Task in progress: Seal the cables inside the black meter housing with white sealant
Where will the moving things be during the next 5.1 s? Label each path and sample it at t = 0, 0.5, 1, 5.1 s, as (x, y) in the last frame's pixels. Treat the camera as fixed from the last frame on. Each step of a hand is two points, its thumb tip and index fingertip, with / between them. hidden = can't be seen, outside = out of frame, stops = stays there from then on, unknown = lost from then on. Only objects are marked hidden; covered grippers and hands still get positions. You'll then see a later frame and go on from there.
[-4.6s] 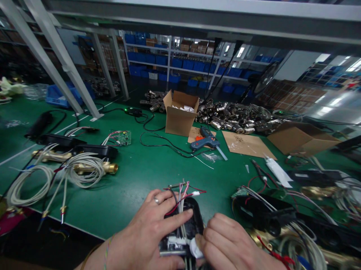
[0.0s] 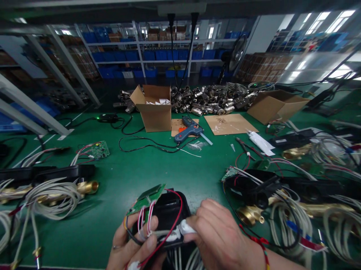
white sealant tube: (188, 227) (192, 211) (191, 205) (350, 213)
black meter housing with circuit board and cables: (166, 220) (167, 222) (166, 223) (107, 192)
black meter housing with circuit board and cables: (253, 187) (253, 187) (253, 187) (265, 193)
left hand: (151, 240)/(153, 236) (152, 238)/(157, 237) (152, 237)/(156, 223) (248, 211)/(245, 184)
right hand: (192, 232)/(190, 237) (191, 207)/(197, 222) (192, 198)/(200, 215) outside/(324, 181)

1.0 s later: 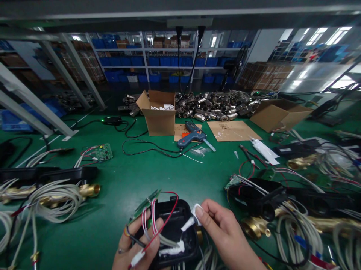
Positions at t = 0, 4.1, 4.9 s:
white sealant tube: (195, 214) outside (241, 182)
black meter housing with circuit board and cables: (172, 232) (115, 197) (115, 197)
black meter housing with circuit board and cables: (258, 197) (271, 204) (210, 201)
left hand: (154, 247)/(161, 232) (253, 223)/(250, 193) unknown
right hand: (196, 207)/(204, 225) outside/(334, 195) (242, 176)/(237, 177)

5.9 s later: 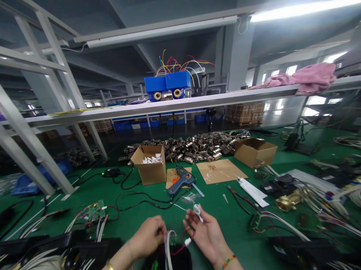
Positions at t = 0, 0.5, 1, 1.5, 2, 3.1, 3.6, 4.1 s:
white sealant tube: (198, 211) (187, 199) (190, 192) (191, 191) (201, 193) (210, 205) (182, 206) (206, 224)
black meter housing with circuit board and cables: (169, 260) hidden hidden hidden hidden (173, 248) outside outside
left hand: (164, 234)/(166, 237) (157, 218)/(167, 212) (178, 185)/(169, 197) (182, 190)/(172, 198) (152, 186)/(144, 194) (164, 235)/(163, 221) outside outside
right hand: (195, 207)/(195, 210) (185, 193)/(173, 195) (187, 189)/(187, 194) (189, 186)/(189, 194) (200, 190)/(198, 192) (210, 201)/(208, 201) (180, 202)/(170, 204) (202, 225)/(204, 234)

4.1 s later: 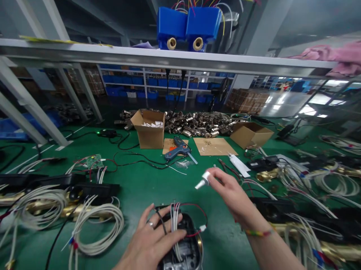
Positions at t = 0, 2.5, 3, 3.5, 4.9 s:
white sealant tube: (205, 178) hidden hidden (175, 253) (180, 260)
black meter housing with circuit board and cables: (180, 244) hidden hidden (169, 241) (170, 246)

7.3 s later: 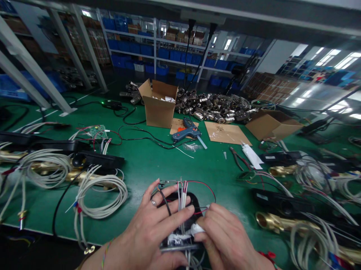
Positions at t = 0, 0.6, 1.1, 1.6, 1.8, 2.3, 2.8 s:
white sealant tube: (197, 230) (204, 222) (207, 225) (203, 236) (203, 231) (201, 234) (201, 249)
left hand: (189, 257)/(193, 211) (181, 241)/(190, 214) (181, 243)/(190, 217) (177, 244)/(187, 225) (175, 241)/(187, 226) (174, 236)/(189, 230) (174, 238)/(191, 236)
right hand: (202, 230)/(200, 239) (209, 225)/(200, 222) (211, 226)/(205, 228) (203, 242)/(196, 234) (206, 234)/(202, 237) (208, 233)/(204, 239) (201, 245)/(211, 259)

